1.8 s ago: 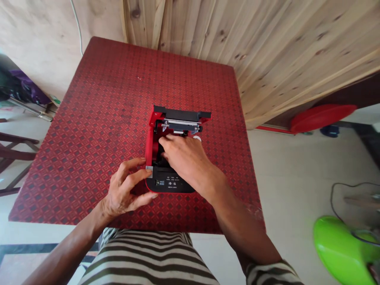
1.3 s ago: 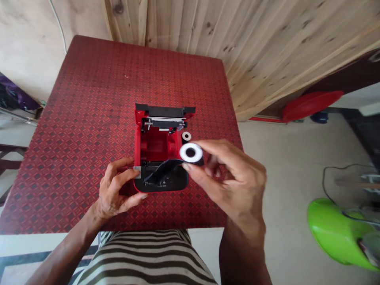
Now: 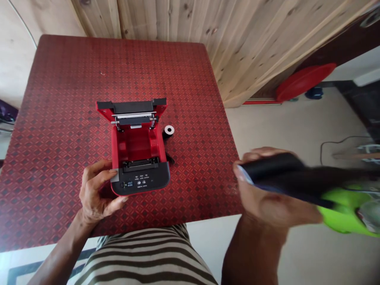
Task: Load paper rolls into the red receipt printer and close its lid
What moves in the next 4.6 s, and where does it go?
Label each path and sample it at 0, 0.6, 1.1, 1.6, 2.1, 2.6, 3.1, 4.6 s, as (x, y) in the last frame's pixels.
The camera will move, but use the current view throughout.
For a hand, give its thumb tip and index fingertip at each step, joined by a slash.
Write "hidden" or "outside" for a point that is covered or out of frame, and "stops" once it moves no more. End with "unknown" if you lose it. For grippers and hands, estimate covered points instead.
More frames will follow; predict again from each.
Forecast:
black paper roll with white ends: (270, 169) (178, 154) (174, 160) stops
black paper roll with white ends: (169, 131) (169, 131) (169, 131) (169, 133) (194, 123) (161, 165) (151, 177) (137, 151)
right hand: (291, 169)/(263, 159) (179, 158)/(177, 151) (181, 159)/(183, 145) (167, 139)/(163, 128) (181, 132)/(192, 122) (145, 183)/(158, 161) (143, 191)/(139, 171) (137, 155)/(129, 152)

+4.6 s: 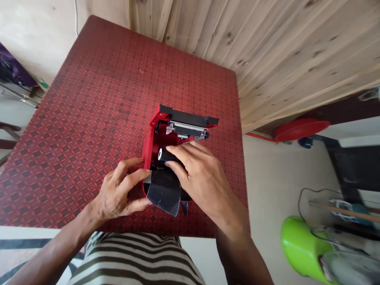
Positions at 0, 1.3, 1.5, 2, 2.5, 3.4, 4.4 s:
red and black receipt printer with hinged lid: (172, 149) (172, 149) (172, 149) (172, 149) (173, 152) (175, 159) (178, 163)
left hand: (150, 199)/(149, 172) (151, 198)/(147, 173) (152, 198)/(148, 172) (139, 180)/(137, 143) unknown
right hand: (169, 161)/(162, 155) (167, 150)/(162, 150) (163, 162)/(159, 158) (177, 183)/(169, 180) (184, 191)/(173, 187) (181, 196)/(175, 190) (188, 200)/(213, 177)

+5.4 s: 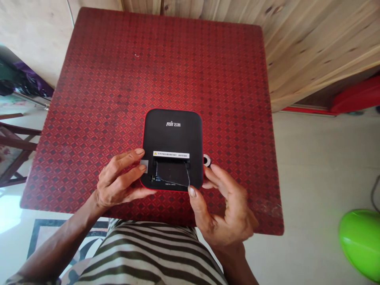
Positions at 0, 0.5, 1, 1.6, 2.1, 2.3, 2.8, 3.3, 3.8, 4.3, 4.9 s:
red and black receipt printer with hinged lid: (173, 150) (172, 150) (172, 137) stops
black paper roll with white ends: (207, 161) (207, 161) (207, 161) (207, 161) (207, 161) (207, 161) (207, 161) (202, 164) (255, 221) (154, 144) (157, 140)
black paper roll with white ends: (167, 143) (167, 143) (167, 143) (161, 139) (250, 118) (212, 120) (202, 122) stops
left hand: (153, 188)/(144, 170) (157, 186)/(144, 168) (154, 186)/(142, 168) (152, 187)/(144, 169) (153, 184)/(142, 167) (154, 182)/(142, 166) (155, 182)/(143, 165) (155, 184)/(144, 163) (155, 185)/(143, 162) (152, 189)/(144, 165) (153, 187)/(146, 166)
right hand: (189, 186)/(214, 164) (216, 180)/(248, 158) (194, 162)/(182, 154) (166, 139)/(160, 140) (231, 127)/(249, 115) (202, 124)/(210, 118) (203, 138)/(209, 122) (197, 166)/(191, 156) (222, 217)/(226, 180) (169, 148)/(157, 140) (170, 146)/(160, 138)

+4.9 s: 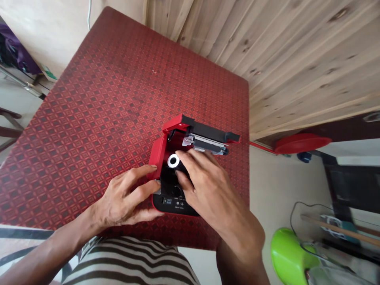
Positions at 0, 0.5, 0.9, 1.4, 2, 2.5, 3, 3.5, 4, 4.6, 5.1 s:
red and black receipt printer with hinged lid: (188, 157) (188, 157) (188, 157) (188, 157) (188, 157) (188, 157) (188, 157) (188, 157) (188, 170) (182, 170) (180, 168)
black paper roll with white ends: (177, 163) (177, 163) (176, 162) (175, 162) (175, 159) (174, 159) (182, 167) (188, 173) (189, 182) hidden hidden
left hand: (161, 208)/(157, 186) (161, 207)/(157, 185) (161, 208)/(157, 185) (161, 207)/(158, 185) (162, 208)/(158, 185) (162, 208)/(157, 184) (161, 211)/(157, 184) (188, 160)/(186, 117) (202, 206)/(199, 159) (169, 251)/(183, 181) (168, 238)/(180, 182)
right hand: (182, 168)/(172, 158) (183, 168)/(173, 155) (187, 168)/(173, 158) (185, 167)/(170, 160) (179, 163)/(171, 163) (179, 162)/(168, 159) (184, 189)/(174, 185) (198, 208)/(190, 216) (194, 230)/(184, 223) (191, 225)/(183, 219) (184, 228)/(176, 223)

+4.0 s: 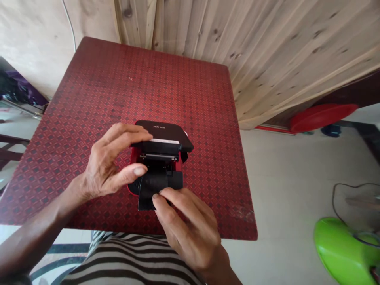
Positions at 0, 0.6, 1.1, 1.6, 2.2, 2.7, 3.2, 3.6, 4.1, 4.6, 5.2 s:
left hand: (145, 172)/(152, 140) (141, 225)/(150, 164) (146, 218)/(149, 166) (148, 200)/(150, 164) (149, 197)/(152, 165) (144, 197)/(133, 159) (147, 201)/(131, 156) (147, 200)/(142, 158) (147, 199)/(140, 161) (136, 194)/(131, 179) (136, 188)/(132, 173)
right hand: (162, 204)/(152, 199) (161, 202)/(152, 196) (154, 204)/(146, 199) (156, 201)/(147, 196) (163, 199)/(155, 190) (197, 211)/(184, 203) (175, 180)/(194, 155) (166, 174)/(167, 153) (169, 174)/(167, 160) (190, 184)/(195, 170) (196, 181)/(194, 172)

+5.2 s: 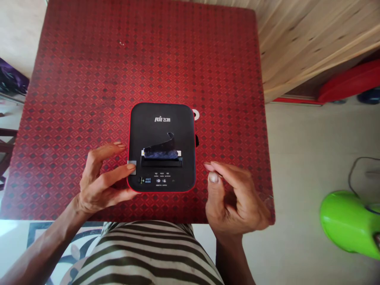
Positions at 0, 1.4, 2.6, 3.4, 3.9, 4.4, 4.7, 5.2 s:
black paper roll with white ends: hidden (149, 139) (200, 156) (202, 154) hidden hidden hidden hidden
black paper roll with white ends: (195, 115) (195, 115) (195, 115) (213, 115) (184, 155) (155, 137) (157, 138) (146, 138)
left hand: (138, 184)/(132, 168) (138, 184)/(132, 167) (140, 182)/(131, 165) (137, 181)/(133, 165) (139, 186)/(133, 168) (138, 185)/(136, 169) (138, 186)/(135, 169) (136, 192)/(132, 169)
right hand: (211, 173)/(210, 163) (154, 133)/(149, 135) (196, 162)/(196, 149) (206, 123)/(204, 113) (185, 164)/(180, 145) (165, 139)/(155, 135) (166, 138)/(160, 142) (154, 159)/(146, 141)

